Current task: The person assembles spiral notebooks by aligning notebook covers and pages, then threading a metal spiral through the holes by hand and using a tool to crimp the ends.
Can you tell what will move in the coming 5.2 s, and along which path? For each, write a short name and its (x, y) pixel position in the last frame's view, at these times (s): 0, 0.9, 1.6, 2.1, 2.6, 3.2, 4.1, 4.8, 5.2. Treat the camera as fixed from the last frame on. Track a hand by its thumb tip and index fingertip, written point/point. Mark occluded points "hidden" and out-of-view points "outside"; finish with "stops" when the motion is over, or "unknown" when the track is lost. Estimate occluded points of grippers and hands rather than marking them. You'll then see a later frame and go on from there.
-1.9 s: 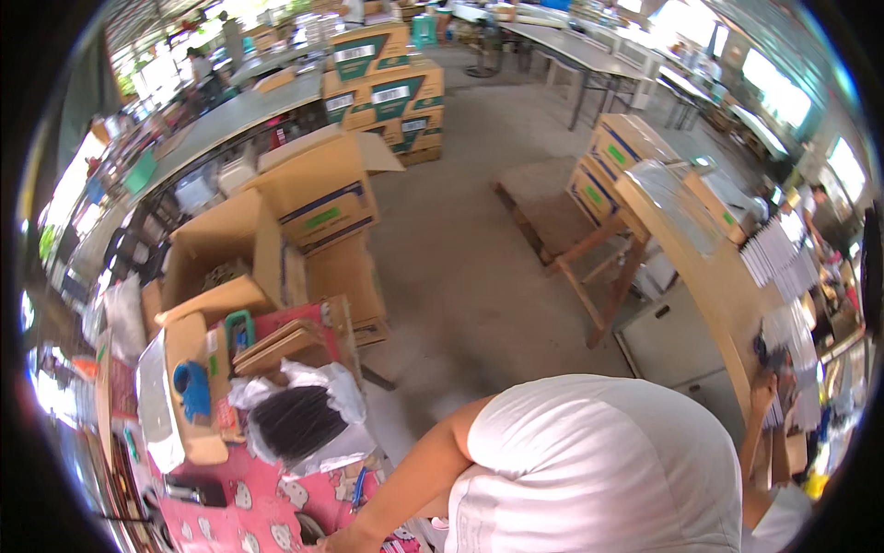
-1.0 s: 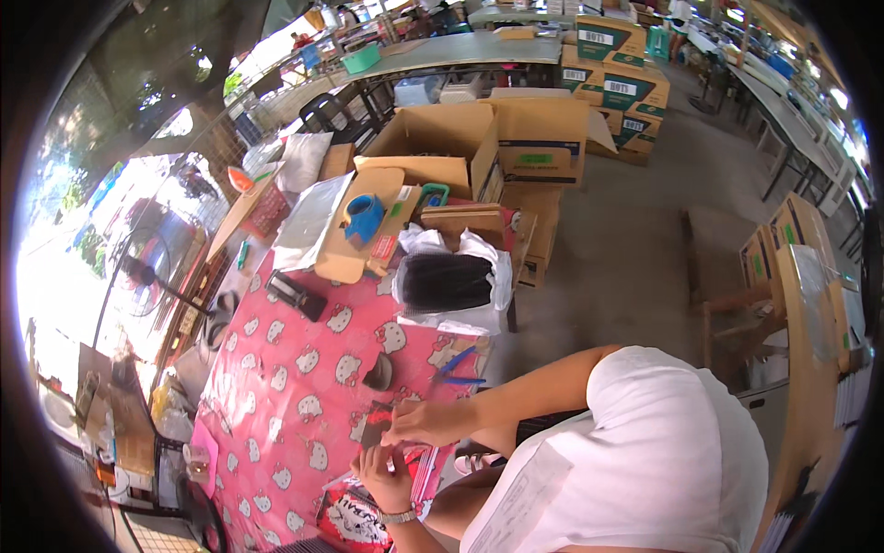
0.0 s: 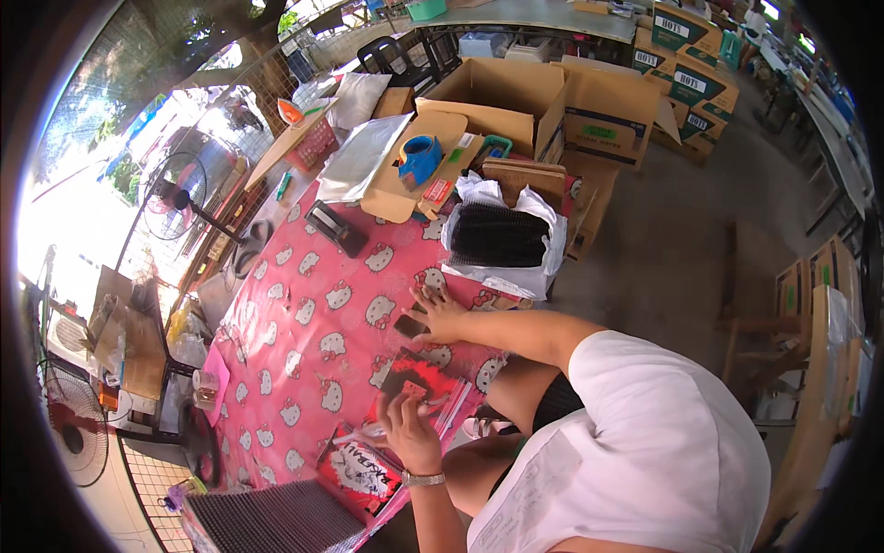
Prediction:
dark green rubber grip pad: (410, 325) (420, 395) (405, 401) (403, 376) (395, 415) (376, 421) (375, 407) (362, 408) (355, 411)
red and black baseball notebook: (413, 387) (405, 388) (418, 398) (413, 409) (413, 409) (404, 412) (400, 408) (406, 407) (408, 408)
black spiral coil: hidden hidden (470, 388) (445, 402) (460, 387) (433, 395) (418, 389) (418, 399) (412, 401)
left hand: (421, 408)/(413, 401) (431, 413)/(412, 414) (422, 414)/(398, 415) (410, 429)/(392, 424) (410, 427)/(388, 423) (401, 430)/(374, 424) (378, 429)/(363, 426) (381, 432)/(368, 427) (380, 429)/(359, 423)
right hand: (415, 344)/(406, 309) (438, 383)/(415, 391) (421, 390)/(415, 401) (399, 359)/(397, 364) (412, 409)/(386, 417) (388, 407)/(368, 416) (382, 396)/(358, 402) (375, 403)/(355, 413) (370, 403)/(358, 414)

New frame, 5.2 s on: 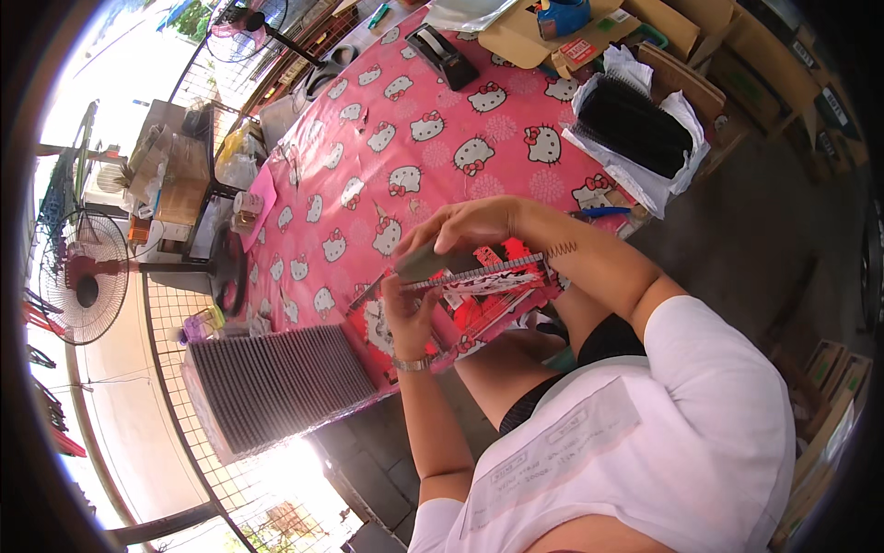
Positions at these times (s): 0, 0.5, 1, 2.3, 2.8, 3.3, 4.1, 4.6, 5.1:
dark green rubber grip pad: (421, 264) (507, 177) (536, 172) stops
blue-handled pliers: (599, 213) (592, 218) (584, 223) (476, 350) (493, 322) (620, 230) stops
red and black baseball notebook: (474, 272) (476, 268) (472, 265) (474, 259) (438, 268) (396, 325) stops
red and black baseball notebook: hidden hidden hidden hidden (516, 279) (516, 279) (519, 258) (516, 269) (511, 271)
black spiral coil: (490, 270) (463, 247) (444, 256) (450, 260) (417, 272) (434, 307) stops
black spiral coil: hidden hidden hidden hidden hidden hidden (543, 237) (526, 253) (529, 261)
left hand: (436, 288)/(414, 275) (418, 288)/(409, 282) (413, 303)/(414, 298) (424, 312)/(418, 298) (405, 327)/(396, 314) (386, 359)/(369, 359) (481, 295)/(488, 270) (486, 275)/(477, 270) (484, 273)/(476, 270)
right hand: (442, 259)/(420, 267) (500, 197)/(492, 174) (586, 243)/(582, 208) (475, 353)/(452, 316) (487, 321)/(473, 299) (600, 171)/(598, 151) (540, 215)/(524, 207) (512, 263)/(500, 257) (514, 268)/(501, 265)

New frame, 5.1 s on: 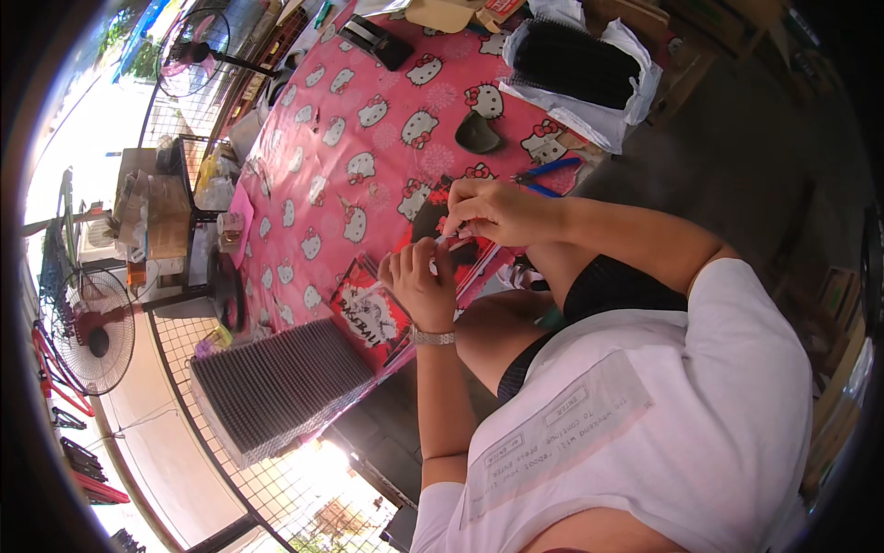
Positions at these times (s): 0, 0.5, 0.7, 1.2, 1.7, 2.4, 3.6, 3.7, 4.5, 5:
dark green rubber grip pad: (478, 133) (478, 133) (478, 133) (478, 133) (478, 133) (460, 128) (435, 244) (432, 245) (446, 176) (463, 162)
red and black baseball notebook: (442, 235) (446, 224) (456, 224) (464, 233) (456, 232) (451, 221) (444, 233) (442, 231) (435, 235) (432, 247)
black spiral coil: (477, 221) (485, 192) (488, 181) (495, 157) (457, 191) (481, 218) (512, 230) (515, 232) (482, 234) (440, 258)
left hand: (439, 242)/(430, 240) (450, 231)/(434, 214) (445, 227)/(429, 210) (425, 216)/(416, 210) (433, 217)/(420, 201) (435, 246)/(415, 244) (449, 265)/(422, 255) (449, 265)/(420, 254) (432, 258)/(408, 253) (428, 261)/(410, 259)
right hand: (463, 231)/(448, 231) (461, 227)/(445, 209) (453, 219)/(435, 202) (437, 217)/(424, 201) (435, 208)/(420, 188) (475, 153)/(469, 133) (455, 249)/(441, 252) (454, 250)/(438, 256) (442, 191)/(446, 159) (437, 252)/(440, 245)

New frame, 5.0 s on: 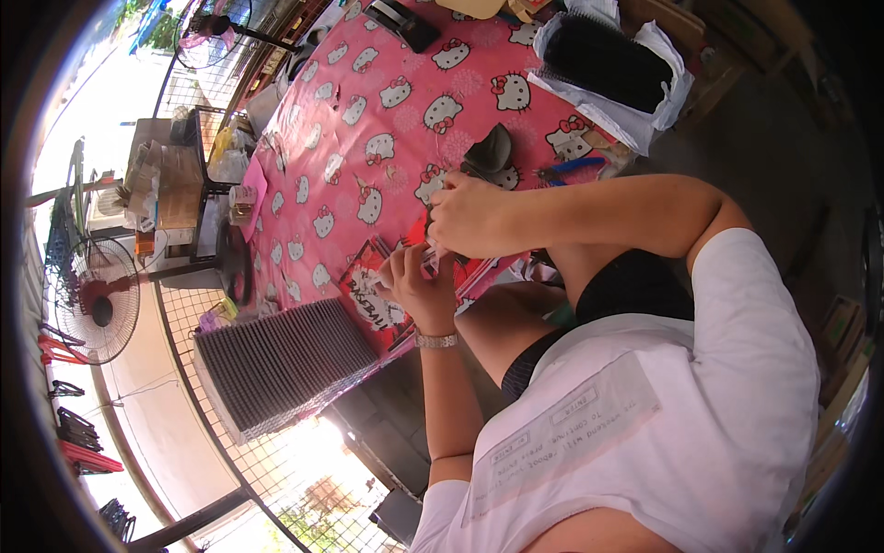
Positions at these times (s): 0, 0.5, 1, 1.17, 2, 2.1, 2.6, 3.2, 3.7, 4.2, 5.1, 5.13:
dark green rubber grip pad: (486, 153) (474, 162) (486, 145) (452, 169) (424, 239) (420, 249) (407, 244) (414, 246) (398, 253) (484, 130) stops
blue-handled pliers: (566, 170) (566, 170) (566, 170) (566, 170) (566, 170) (566, 170) (566, 170) (566, 170) (566, 170) (529, 213) (453, 301) (450, 300)
red and black baseball notebook: (449, 238) (458, 221) (458, 220) (455, 224) (456, 229) (457, 230) (451, 231) (459, 227) (461, 235) (442, 225) (453, 223) (452, 220)
black spiral coil: (456, 249) (500, 231) (512, 226) (498, 242) (501, 235) (500, 234) (484, 229) (492, 238) (480, 232) (414, 212) (442, 199) (441, 204)
left hand: (443, 250)/(425, 247) (446, 263)/(422, 257) (449, 262)/(427, 259) (452, 266)/(428, 262) (452, 264)/(417, 253) (449, 264)/(412, 253) (422, 272)/(404, 266) (434, 264)/(410, 256) (421, 263)/(395, 250) (392, 277)/(391, 275) (415, 272)/(410, 269) (414, 270)/(410, 268)
right hand: (453, 242)/(457, 235) (477, 163)/(472, 148) (495, 168)/(478, 150) (451, 186)/(443, 163) (449, 242)/(431, 243) (442, 237)/(420, 243) (433, 243)/(415, 244) (435, 242)/(420, 242) (410, 242)/(405, 252) (527, 168)/(519, 127) (479, 313)/(444, 274) (477, 312)/(443, 274)

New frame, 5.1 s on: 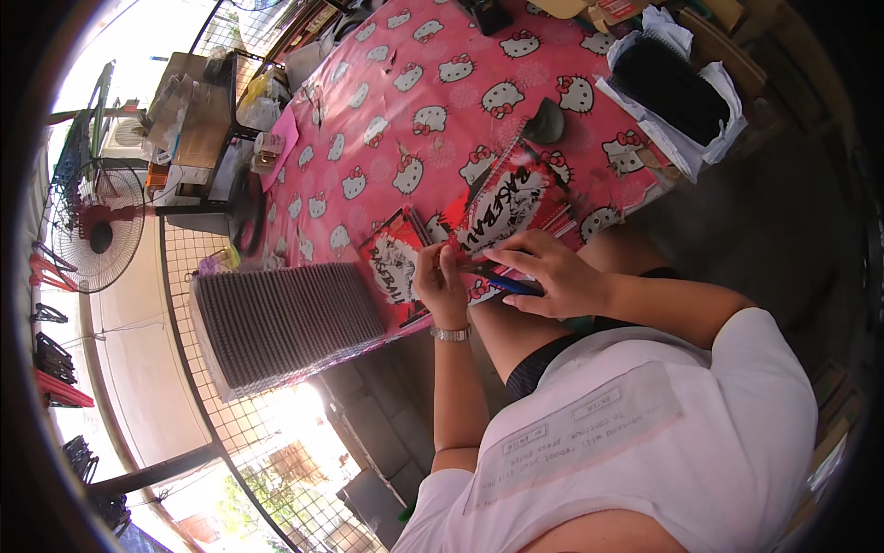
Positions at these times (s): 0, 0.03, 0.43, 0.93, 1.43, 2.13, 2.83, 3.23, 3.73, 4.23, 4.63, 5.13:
blue-handled pliers: (506, 281) (503, 279) (497, 276) (488, 270) (485, 280) (645, 178) stops
red and black baseball notebook: (506, 205) (505, 201) (500, 197) (504, 199) (504, 213) (428, 247) stops
black spiral coil: (489, 180) (487, 184) (476, 191) (482, 188) (476, 205) (443, 237) stops
black spiral coil: hidden hidden hidden hidden hidden hidden (653, 56) (637, 74) (557, 197) (551, 203) (548, 200) (541, 196)
left hand: (449, 247)/(445, 243) (449, 246)/(445, 243) (449, 242)/(442, 242) (450, 251)/(446, 249) (447, 267)/(443, 252) (504, 228)/(499, 201) (479, 208)/(477, 192) (496, 206)/(480, 203) (508, 207)/(488, 201) (507, 208)/(489, 200) (510, 200)/(495, 188) (520, 206)/(516, 184)
right hand: (513, 300)/(490, 254) (511, 299)/(488, 253) (500, 294)/(477, 252) (493, 290)/(468, 255) (486, 299)/(472, 272) (655, 93)/(658, 79) (649, 69)/(633, 53) (624, 70)/(607, 69) (541, 196)/(527, 187) (536, 195)/(524, 187) (538, 197)/(528, 190) (535, 195)/(533, 177)

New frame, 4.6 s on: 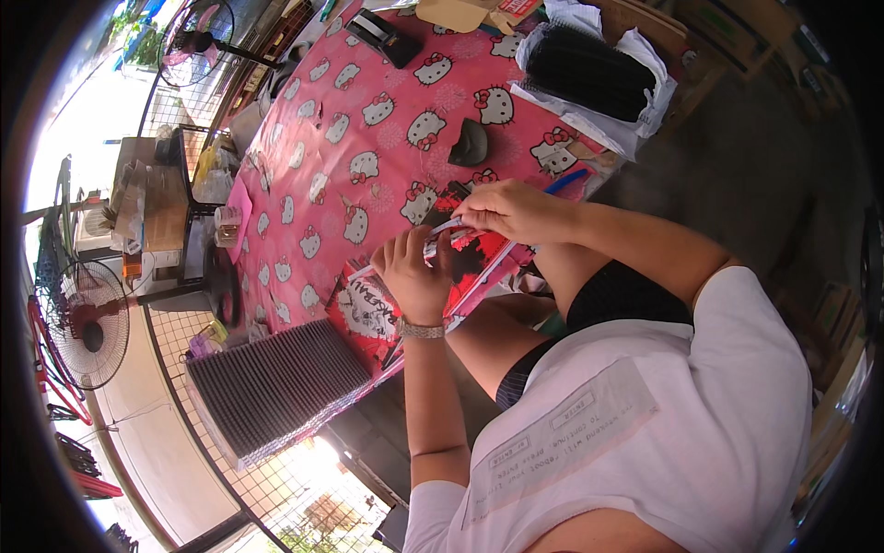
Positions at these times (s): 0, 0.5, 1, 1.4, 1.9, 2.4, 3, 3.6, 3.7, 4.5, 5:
dark green rubber grip pad: (470, 142) (470, 142) (465, 152) (470, 180) (466, 232) (440, 239) (411, 236) (426, 237) (432, 227) (436, 206) (443, 190)
red and black baseball notebook: (446, 238) (448, 241) (450, 241) (448, 243) (448, 248) (449, 245) (445, 245) (452, 243) (454, 244) (447, 245) (434, 270)
black spiral coil: (481, 225) (472, 224) (492, 237) (494, 232) (521, 216) (503, 238) (477, 241) (495, 238) (499, 235) (488, 234) (429, 277)
left hand: (446, 234)/(429, 226) (457, 237)/(447, 218) (448, 247)/(441, 235) (458, 258)/(432, 255) (457, 261)/(434, 250) (449, 259)/(424, 245) (424, 264)/(400, 256) (440, 256)/(413, 248) (440, 257)/(413, 248) (418, 274)/(406, 268) (424, 284)/(410, 277)
right hand: (469, 226)/(459, 221) (467, 225)/(460, 208) (469, 172)/(451, 148) (478, 204)/(461, 195) (465, 241)/(448, 240) (453, 247)/(437, 243) (423, 236)/(413, 231) (441, 237)/(425, 234) (437, 227)/(418, 235) (438, 224)/(431, 198) (439, 279)/(435, 264)

